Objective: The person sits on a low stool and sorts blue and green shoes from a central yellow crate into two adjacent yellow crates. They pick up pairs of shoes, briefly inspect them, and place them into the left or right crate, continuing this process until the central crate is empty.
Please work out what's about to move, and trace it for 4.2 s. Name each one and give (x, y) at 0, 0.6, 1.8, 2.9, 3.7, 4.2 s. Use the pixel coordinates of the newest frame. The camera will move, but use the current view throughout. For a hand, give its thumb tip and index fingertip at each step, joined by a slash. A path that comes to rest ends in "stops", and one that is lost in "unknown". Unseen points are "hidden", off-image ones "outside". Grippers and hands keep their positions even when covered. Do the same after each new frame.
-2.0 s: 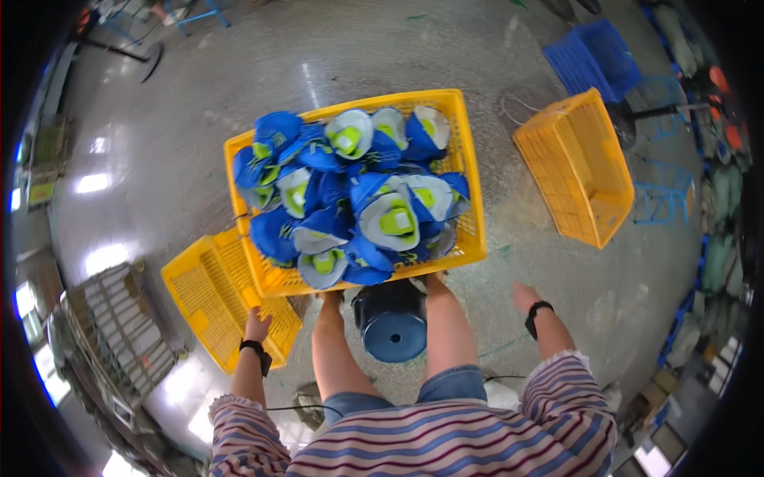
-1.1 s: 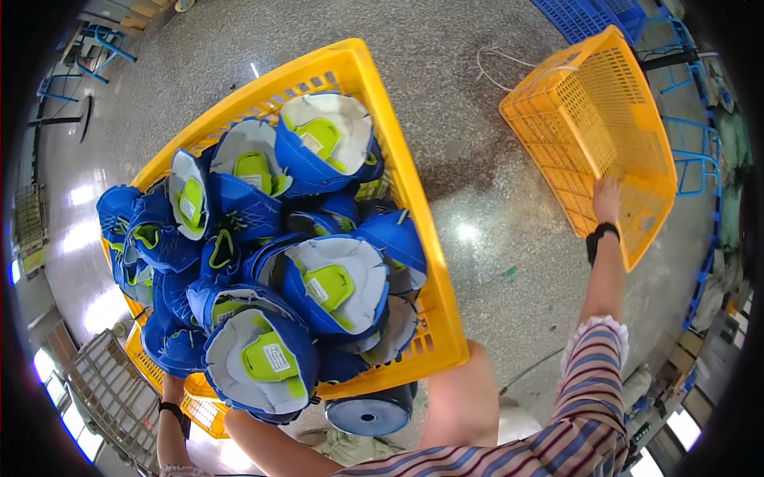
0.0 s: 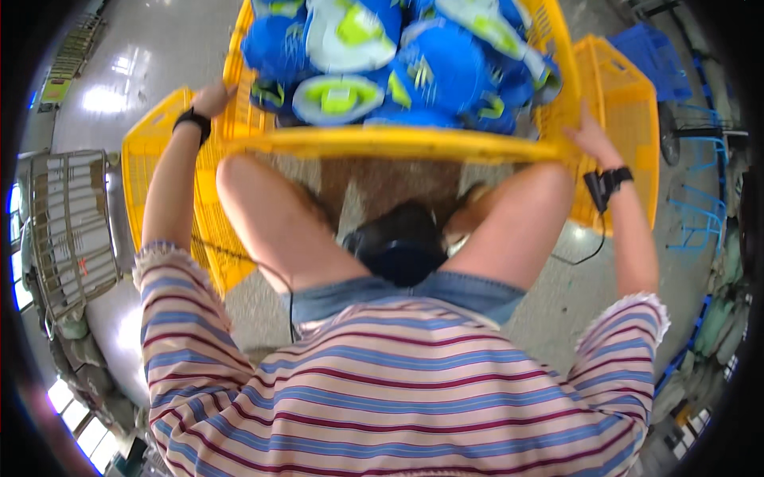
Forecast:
large yellow crate of shoes: (400, 66) (394, 69) (406, 45) stops
blue and green shoe: (439, 74) (439, 74) (481, 44) (443, 166) (580, 173) (618, 178)
blue and green shoe: hidden hidden (457, 2) (409, 51) (555, 110) (606, 146)
left hand: (236, 86)/(222, 89) (225, 114)/(218, 87) (431, 31)/outside (351, 33)/(376, 28) (438, 67)/(449, 14) (442, 79)/(461, 30)
right hand: (567, 127)/(580, 100) (555, 93)/(567, 75) (488, 59)/(524, 8) (490, 150)/(482, 98) (616, 117)/(644, 77) (508, 36)/(502, 12)

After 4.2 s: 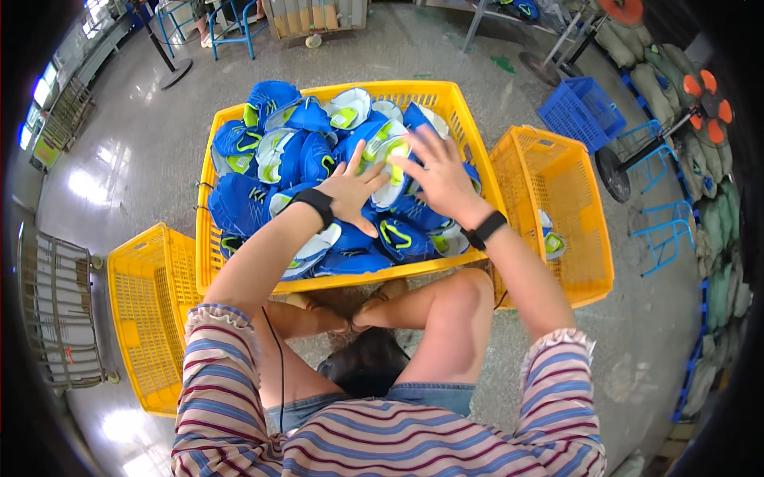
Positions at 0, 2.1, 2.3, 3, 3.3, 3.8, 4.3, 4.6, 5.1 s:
blue and green shoe: hidden (272, 244) (132, 297) hidden hidden hidden hidden hidden hidden
blue and green shoe: hidden (585, 233) (554, 260) stops
blue and green shoe: (239, 203) (239, 203) (239, 203) (262, 202) (255, 192) (246, 229) (242, 253) (244, 227) (275, 226)
blue and green shoe: hidden hidden (307, 221) (318, 222) (369, 195) (404, 266) (693, 244) (663, 243) (600, 246)
left hand: (372, 226)/(383, 175) (248, 215)/(249, 210) (120, 272)/(115, 260) (260, 195)/(235, 190) (248, 204)/(244, 192) (223, 233)/(225, 216) (190, 264)/(207, 243) (200, 257)/(209, 236) (247, 248)/(238, 226)
right hand: (419, 176)/(409, 158) (601, 244)/(597, 232) (600, 237)/(606, 230) (333, 200)/(335, 183) (358, 201)/(350, 205) (400, 240)/(383, 226) (676, 230)/(668, 218) (655, 242)/(649, 236) (592, 265)/(590, 268)

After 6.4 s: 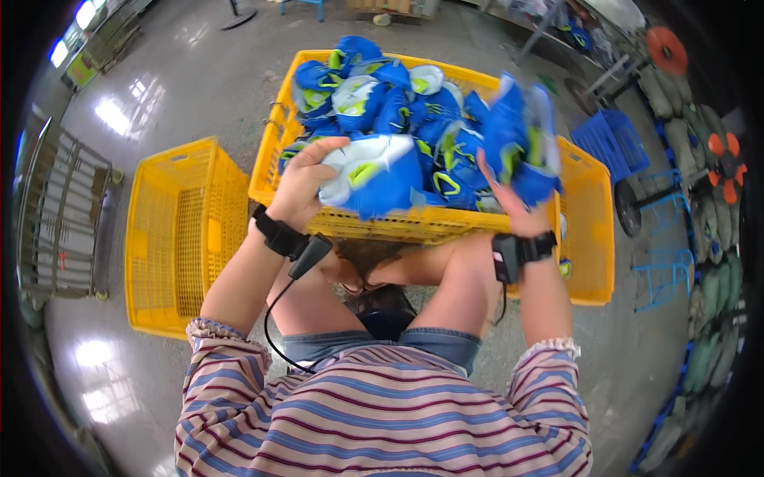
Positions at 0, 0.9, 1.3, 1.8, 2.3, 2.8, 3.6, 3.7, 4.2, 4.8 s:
blue and green shoe: (522, 141) (339, 145) (380, 176) (579, 193) hidden hidden hidden hidden hidden hidden
blue and green shoe: (372, 175) (392, 170) (384, 245) (151, 187) hidden hidden hidden hidden hidden hidden
blue and green shoe: (358, 101) (358, 101) (358, 101) (358, 101) (365, 96) (388, 98) (368, 156) (366, 136) (441, 165) (438, 219)
blue and green shoe: hidden hidden hidden hidden hidden hidden (429, 201) (467, 192) (472, 209) (490, 244)
blue and green shoe: hidden hidden hidden hidden hidden hidden hidden hidden (365, 122) (386, 169)
left hand: (349, 173)/(357, 141) (301, 176)/(289, 132) (368, 246)/(366, 212) (156, 199)/(140, 184) (412, 121)/(386, 82) (374, 132)/(370, 94) (330, 135)/(354, 132) (324, 134)/(347, 125) (340, 144)/(352, 120) (379, 148)/(384, 154)
right hand: (530, 146)/(508, 130) (408, 165)/(405, 148) (400, 204)/(393, 169) (583, 198)/(590, 190) (467, 184)/(466, 167) (438, 165)/(455, 127) (450, 207)/(454, 156) (477, 198)/(464, 168) (486, 206)/(483, 167) (505, 245)/(491, 199)

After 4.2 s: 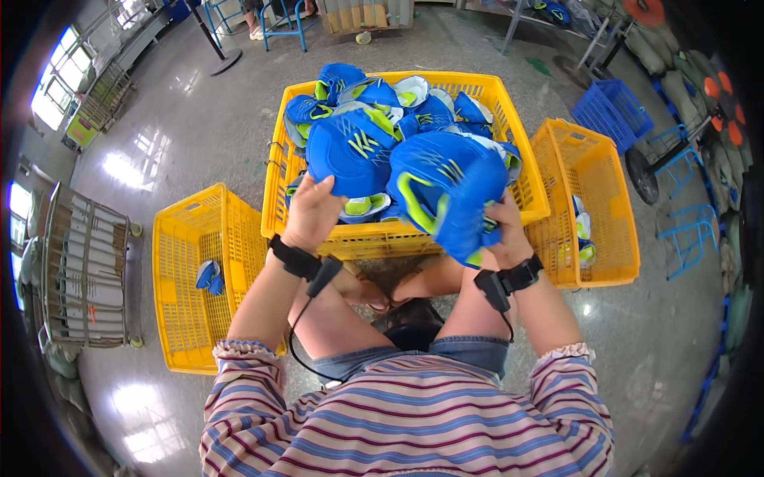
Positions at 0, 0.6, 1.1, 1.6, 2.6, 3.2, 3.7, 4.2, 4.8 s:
blue and green shoe: (430, 176) (442, 229) (450, 159) (417, 184) (556, 190) (589, 208) stops
blue and green shoe: (472, 212) (494, 244) (464, 205) (454, 221) (586, 213) (615, 229) hidden hidden hidden
blue and green shoe: (352, 149) (381, 190) (367, 179) (318, 143) (225, 277) hidden hidden hidden hidden
blue and green shoe: (408, 183) (408, 183) (408, 183) (408, 183) (408, 183) (408, 183) (408, 183) (407, 161) (402, 128)
left hand: (330, 176)/(337, 150) (364, 173)/(372, 178) (348, 165)/(360, 156) (289, 146)/(308, 138) (204, 199)/(192, 182) (340, 182)/(346, 164) (377, 199)/(397, 161) (376, 163)/(405, 150) (384, 151)/(380, 129)
right hand: (481, 209)/(474, 170) (506, 243)/(485, 200) (488, 203)/(473, 167) (473, 217)/(467, 182) (599, 210)/(590, 195) (627, 207)/(638, 194) (462, 212)/(445, 190) (461, 198)/(457, 163) (434, 164)/(434, 140)

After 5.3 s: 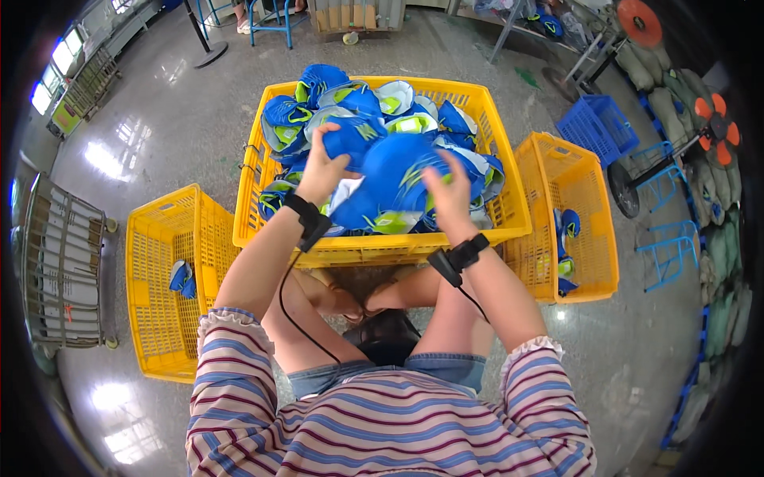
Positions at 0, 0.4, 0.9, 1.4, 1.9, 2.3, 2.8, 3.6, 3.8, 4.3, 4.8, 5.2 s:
blue and green shoe: (355, 141) (366, 140) (401, 142) (454, 172) (459, 198) (420, 204) (559, 204) (571, 241) stops
blue and green shoe: (400, 176) (448, 153) (449, 165) (335, 159) (364, 187) (355, 198) (175, 227) (185, 273) stops
blue and green shoe: hidden hidden hidden hidden hidden hidden hidden (314, 166) (335, 166) (367, 204) (411, 203) (362, 183)
blue and green shoe: hidden (394, 218) (394, 218) (394, 218) (394, 218) (394, 218) (394, 218) (403, 188) (446, 194) (444, 209) (425, 271) (467, 267)
left hand: (349, 164)/(340, 133) (335, 154)/(353, 121) (389, 181)/(387, 142) (320, 187)/(331, 158) (344, 208)/(353, 184) (346, 214)/(354, 194) (166, 245)/(157, 232) (319, 194)/(326, 169) (308, 167)/(307, 147) (355, 183)/(351, 158) (392, 198)/(392, 160) (322, 186)/(316, 181)
right hand: (427, 177)/(435, 155) (484, 160)/(461, 151) (488, 172)/(453, 162) (495, 205)/(489, 186) (493, 210)/(486, 195) (457, 208)/(453, 189) (579, 215)/(577, 207) (447, 162)/(438, 182) (460, 202)/(462, 187) (475, 200)/(464, 185) (456, 260)/(445, 238) (489, 264)/(467, 232)

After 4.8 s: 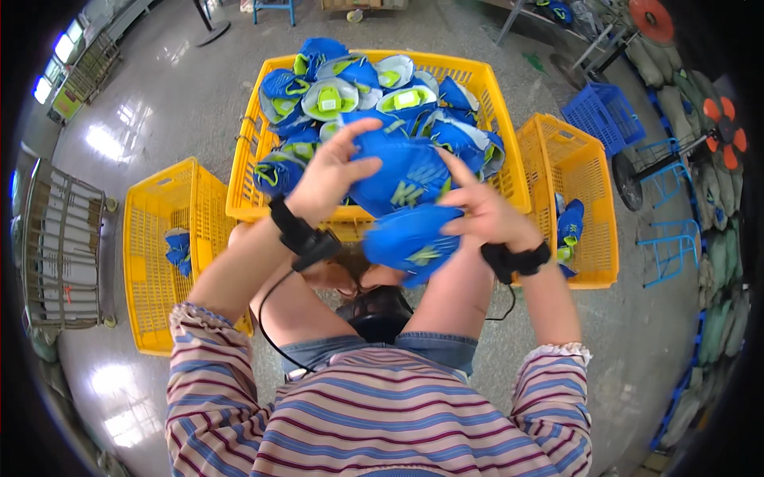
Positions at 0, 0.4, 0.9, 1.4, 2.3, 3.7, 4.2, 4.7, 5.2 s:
blue and green shoe: (400, 169) (347, 147) (428, 132) (391, 140) (424, 232) hidden hidden hidden hidden
blue and green shoe: (413, 241) (457, 237) (414, 211) (404, 210) (327, 259) hidden hidden hidden hidden
blue and green shoe: hidden hidden hidden hidden hidden (430, 107) (389, 99) (462, 137) (581, 193)
blue and green shoe: hidden hidden hidden (457, 144) (457, 144) (463, 153) (474, 144) (466, 178) (292, 150)
left hand: (380, 164)/(381, 126) (306, 149)/(300, 145) (363, 213)/(388, 167) (389, 214)/(389, 187) (270, 232)/(308, 211) (422, 100)/(428, 98) (375, 95)/(374, 91) (447, 185)/(431, 130) (281, 154)/(279, 143)
right hand: (447, 231)/(435, 208) (480, 235)/(459, 202) (447, 210)/(438, 186) (463, 218)/(441, 191) (473, 221)/(458, 211) (474, 152)/(487, 157) (501, 153)/(485, 123) (479, 191)/(475, 166) (588, 180)/(593, 167)

